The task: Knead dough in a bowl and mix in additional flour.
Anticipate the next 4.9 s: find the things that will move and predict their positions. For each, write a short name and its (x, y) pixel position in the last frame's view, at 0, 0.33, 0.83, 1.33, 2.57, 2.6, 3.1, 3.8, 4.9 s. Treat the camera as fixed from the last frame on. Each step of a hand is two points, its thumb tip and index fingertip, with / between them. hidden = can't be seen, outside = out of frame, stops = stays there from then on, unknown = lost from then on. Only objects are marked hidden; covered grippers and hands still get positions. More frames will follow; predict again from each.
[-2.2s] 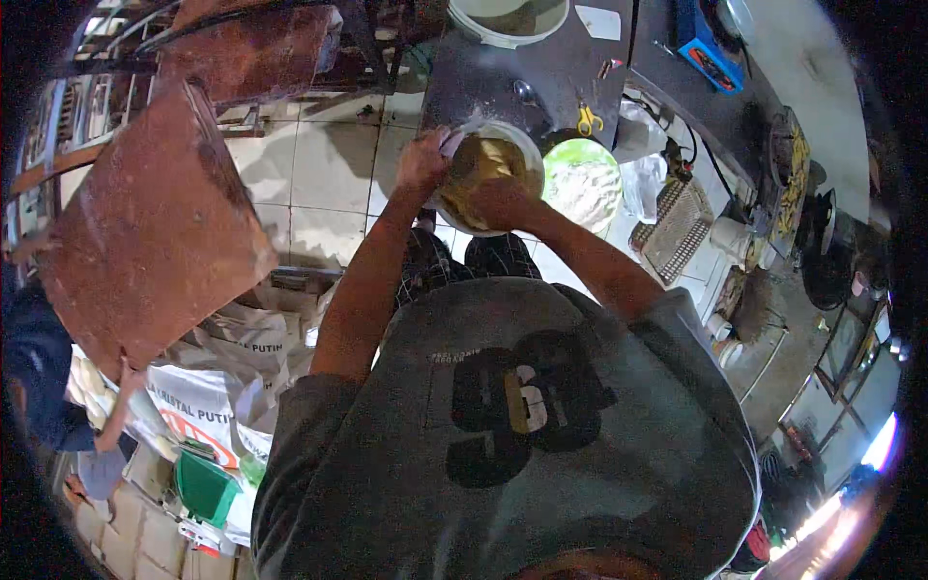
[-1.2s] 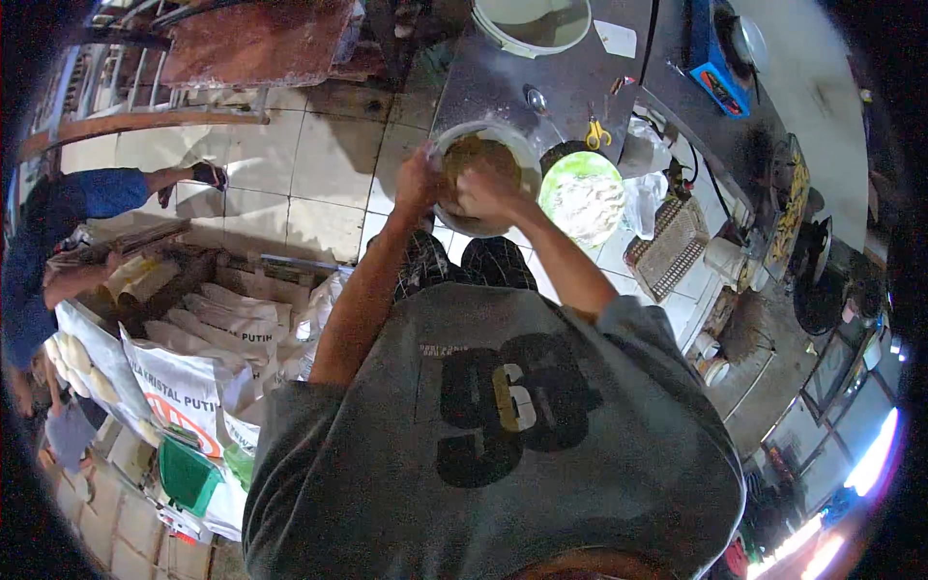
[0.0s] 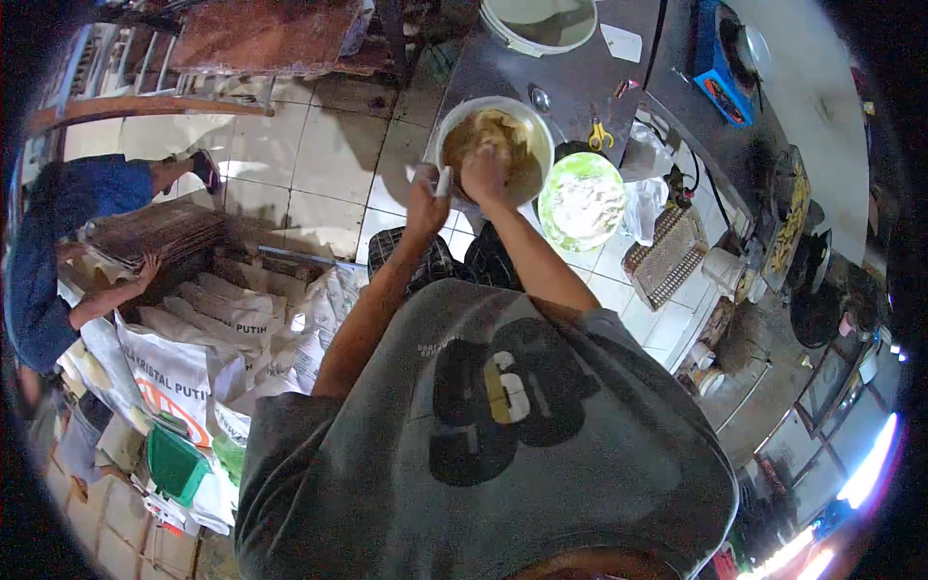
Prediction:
white mixing bowl: (494, 154) (492, 176) (491, 177) (495, 177) (495, 183) (495, 183) (499, 182) (500, 184) (493, 173)
yellow dough: (489, 146) (480, 166) (490, 167) (487, 167) (487, 179) (486, 181) (488, 171) (494, 175) (487, 169)
left hand: (446, 180)/(431, 174) (444, 178)/(433, 160) (445, 174)/(437, 143) (450, 180)/(437, 154) (455, 158)/(442, 141) (454, 161)/(440, 146) (456, 178)/(440, 157) (458, 169)/(449, 154) (448, 173)/(432, 151)
right hand: (474, 166)/(484, 153) (478, 174)/(477, 168) (469, 181)/(473, 167) (486, 195)/(478, 175) (487, 188)/(484, 169) (483, 181)/(483, 162) (498, 182)/(501, 173) (479, 194)/(484, 176) (486, 204)/(491, 186)

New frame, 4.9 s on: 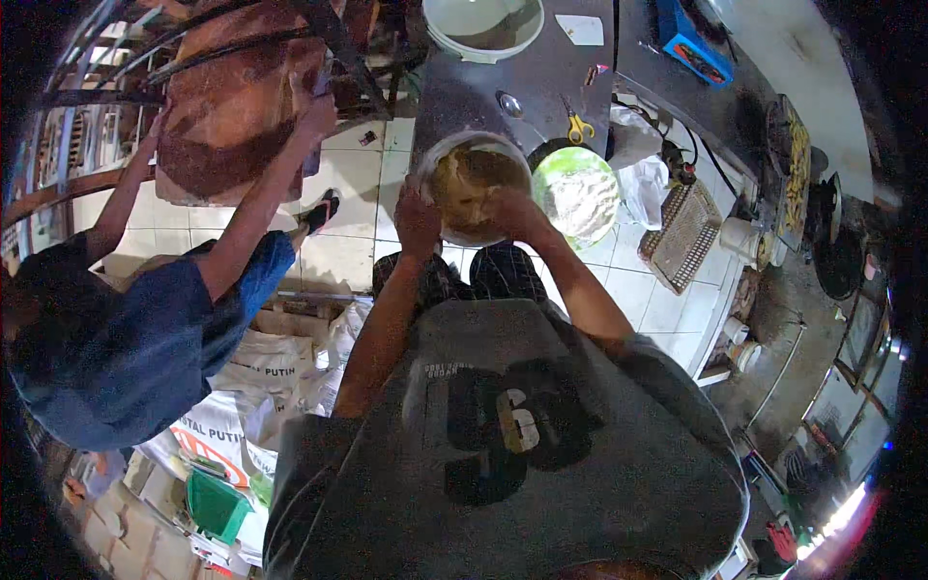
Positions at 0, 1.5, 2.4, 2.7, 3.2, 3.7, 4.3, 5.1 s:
right hand: (476, 219)/(479, 200) (475, 189)/(477, 183) (479, 195)/(483, 172) (474, 184)/(464, 186) (479, 193)/(483, 183) (470, 238)/(466, 231) (501, 223)/(491, 195) (469, 158)/(470, 159)

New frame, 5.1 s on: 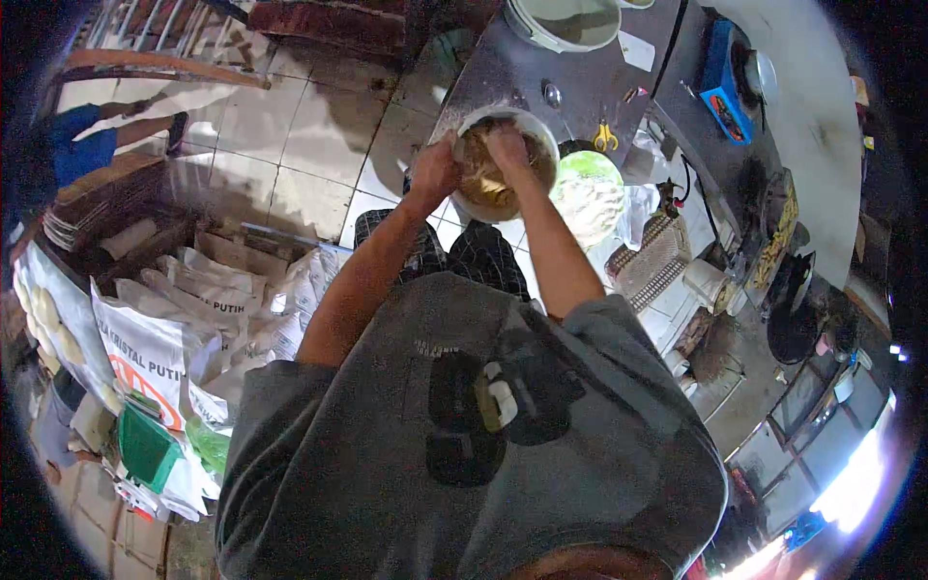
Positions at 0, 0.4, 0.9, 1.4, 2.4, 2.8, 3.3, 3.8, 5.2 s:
yellow dough: (494, 171) (517, 168) (519, 165) (524, 164) (523, 164) (524, 164) (525, 163) (514, 167) (507, 174)
left hand: (460, 163)/(454, 138) (481, 152)/(474, 133) (483, 186)/(482, 179) (495, 174)/(494, 165) (504, 181)/(498, 173) (503, 177)/(499, 173) (510, 186)/(505, 178) (348, 231)/(355, 220) (330, 191)/(338, 187)
right hand: (497, 132)/(497, 133) (522, 176)/(533, 163) (540, 175)/(554, 155) (546, 161)/(555, 146) (542, 174)/(551, 160) (540, 173)/(551, 161) (546, 172)/(556, 159) (540, 168)/(546, 154) (508, 180)/(509, 166)

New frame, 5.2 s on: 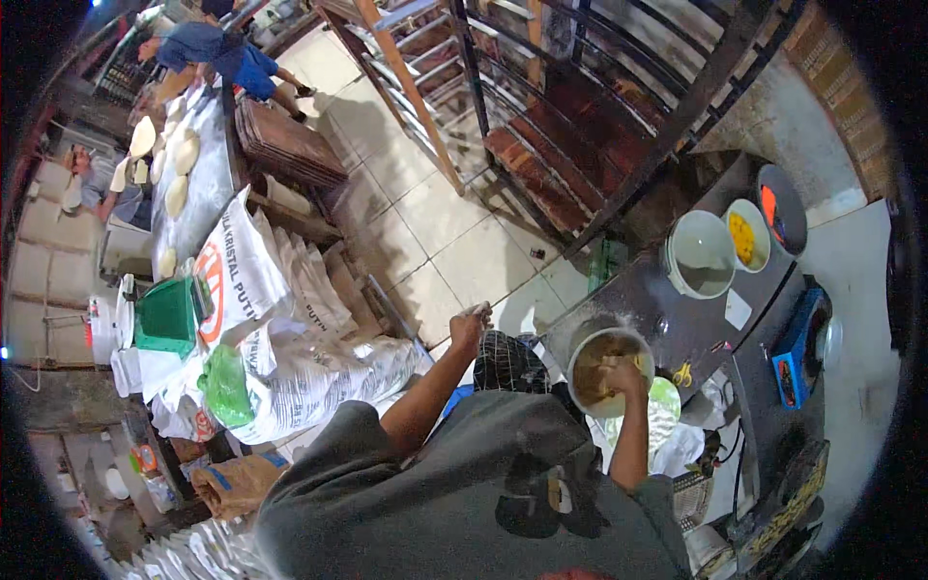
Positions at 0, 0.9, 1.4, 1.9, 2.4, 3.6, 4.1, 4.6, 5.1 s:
yellow dough: (602, 370) (612, 363) (613, 362) (613, 361) (617, 365) (598, 366) (615, 364) (614, 360) (626, 344)
left hand: (484, 304)/(489, 305) (508, 301)/(507, 298) (529, 317)/(528, 309) (583, 364)/(584, 348) (586, 356)/(586, 340) (577, 355)/(565, 350) (581, 349)/(575, 345) (579, 347)/(569, 346) (576, 369)/(571, 366)
right hand: (600, 373)/(605, 365) (615, 374)/(619, 371) (621, 371)/(632, 367) (599, 381)/(602, 379) (586, 378)/(591, 375) (604, 367)/(614, 357) (614, 363)/(627, 362) (583, 380)/(588, 366) (617, 380)/(628, 367)

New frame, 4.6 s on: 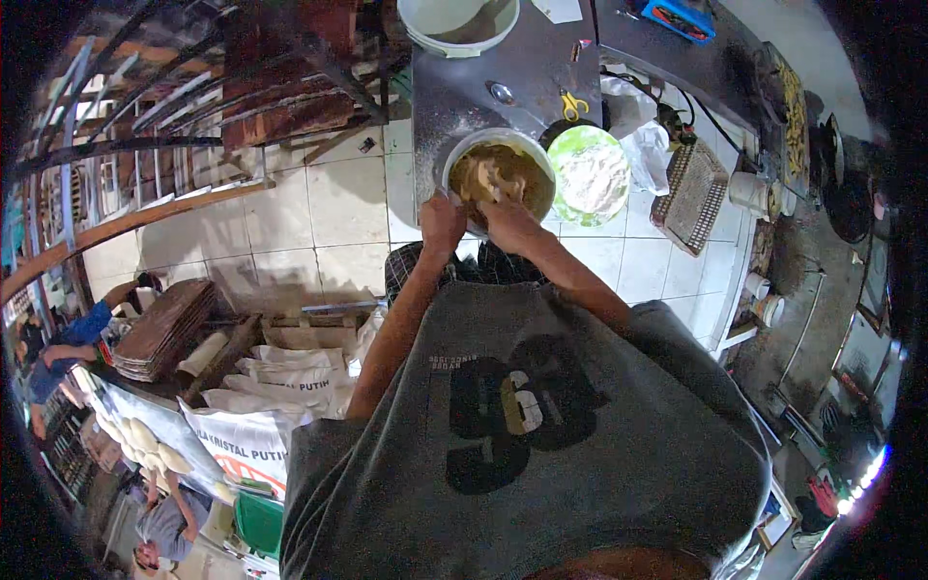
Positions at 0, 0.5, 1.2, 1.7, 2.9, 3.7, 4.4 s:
white mixing bowl: (499, 183) (494, 166) (487, 164) (484, 164) (488, 162) (488, 162) hidden
yellow dough: (496, 178) (481, 166) (474, 165) (475, 163) (486, 162) (486, 162) hidden
green bowl of flour: (587, 175) (587, 175) (587, 175) (587, 175) (587, 175) (583, 167) (726, 350)
left hand: (458, 200)/(450, 208) (480, 213)/(475, 213) (469, 204)/(471, 206) (464, 201)/(464, 203) (496, 259)/(488, 256) (530, 202)/(527, 187) (719, 327)/(717, 318)
right hand: (492, 222)/(484, 204) (514, 198)/(509, 177) (484, 167)/(484, 143) (483, 173)/(498, 171) (595, 281)/(602, 277) (558, 404)/(553, 401) (570, 408)/(562, 401)

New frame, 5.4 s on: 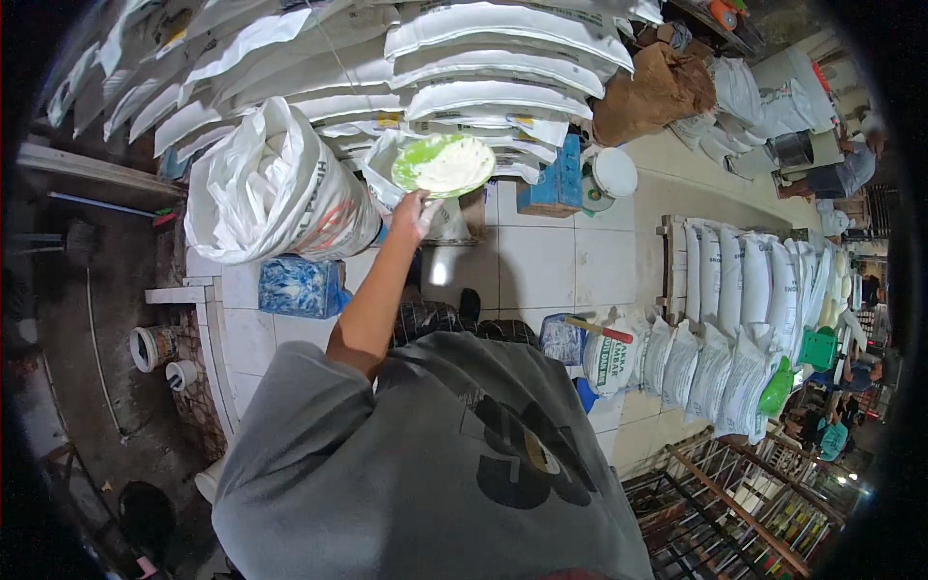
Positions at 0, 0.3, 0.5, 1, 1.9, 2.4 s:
green bowl of flour: (444, 165) (415, 170) hidden hidden hidden hidden
left hand: (430, 195)/(430, 188) (411, 176)/(416, 175) (403, 211)/(409, 214) (364, 458)/(369, 457) (340, 492)/(340, 486) (296, 501)/(295, 495)
right hand: (573, 379)/(568, 382) (565, 369)/(562, 372) (561, 363)/(559, 366) (559, 281)/(557, 284) (364, 329)/(370, 323) (244, 365)/(245, 360)

